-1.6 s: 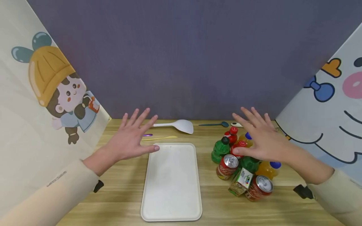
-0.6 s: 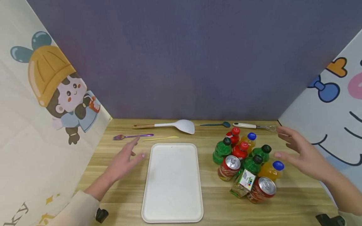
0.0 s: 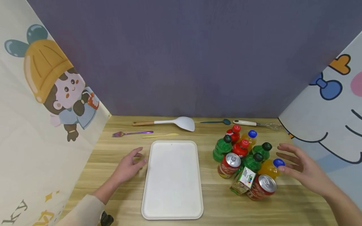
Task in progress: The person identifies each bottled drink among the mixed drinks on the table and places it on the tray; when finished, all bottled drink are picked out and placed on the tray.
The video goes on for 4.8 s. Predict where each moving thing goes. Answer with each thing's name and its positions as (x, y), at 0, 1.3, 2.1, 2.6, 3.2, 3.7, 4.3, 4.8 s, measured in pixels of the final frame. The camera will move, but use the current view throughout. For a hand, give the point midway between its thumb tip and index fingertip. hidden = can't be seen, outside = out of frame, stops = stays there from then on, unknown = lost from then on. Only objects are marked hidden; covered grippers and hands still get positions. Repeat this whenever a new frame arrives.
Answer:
orange soda bottle with blue cap: (271, 168) (271, 167) (272, 167) (279, 163) (288, 153) (284, 140) (248, 125) (210, 117)
left hand: (144, 155) (150, 165) stops
right hand: (284, 157) (278, 170) (279, 167) (287, 161) (300, 147) (297, 134) (260, 119) (215, 110)

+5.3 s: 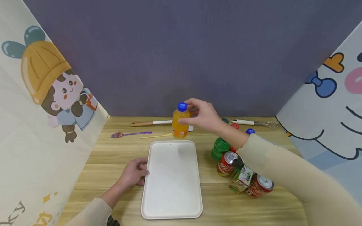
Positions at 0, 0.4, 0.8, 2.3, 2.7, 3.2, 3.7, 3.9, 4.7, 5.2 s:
orange soda bottle with blue cap: (181, 122) (169, 126) (161, 134) (156, 140) stops
right hand: (182, 115) (168, 120) (158, 127) (153, 135) (156, 133) (170, 126) (212, 116) (232, 116) (273, 140) (267, 148)

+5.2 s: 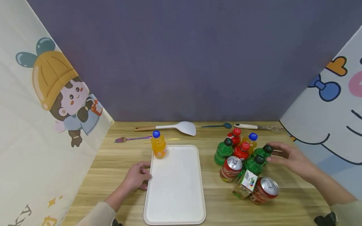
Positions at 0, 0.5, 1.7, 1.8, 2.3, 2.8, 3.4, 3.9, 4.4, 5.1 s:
green soda bottle with black cap: (262, 154) (262, 154) (263, 152) (264, 151) (271, 145) (278, 131) (248, 117) (210, 122) (191, 135) (177, 143)
right hand: (271, 152) (268, 153) (270, 150) (271, 148) (281, 138) (289, 121) (259, 105) (213, 113) (190, 126) (175, 136)

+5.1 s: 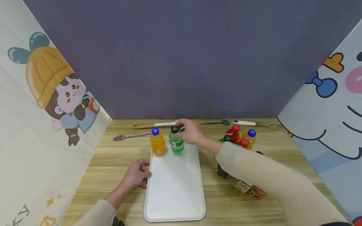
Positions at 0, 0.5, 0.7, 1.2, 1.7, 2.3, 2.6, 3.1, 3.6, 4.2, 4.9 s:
right hand: (174, 134) (171, 136) (171, 135) (171, 135) (174, 132) (204, 117) (230, 115) (255, 124) (258, 133) (254, 137) (252, 137)

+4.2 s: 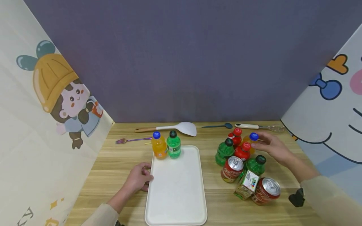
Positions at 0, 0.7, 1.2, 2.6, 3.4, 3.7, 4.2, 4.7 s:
orange soda bottle with blue cap: (250, 142) (250, 142) (251, 142) (233, 113) (197, 130) (192, 137) (188, 146) (188, 146)
right hand: (256, 140) (254, 140) (258, 138) (240, 102) (198, 121) (192, 128) (188, 138) (188, 139)

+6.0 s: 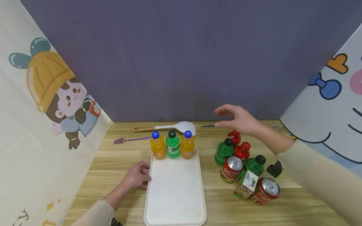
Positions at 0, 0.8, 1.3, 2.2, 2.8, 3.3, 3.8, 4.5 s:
red drink bottle with red cap: (234, 137) (234, 137) (234, 137) (234, 136) (233, 136) (233, 134) (233, 125) (226, 115)
right hand: (217, 119) (240, 127) (239, 133) (238, 135) (237, 133) (239, 128) (240, 116) (234, 103)

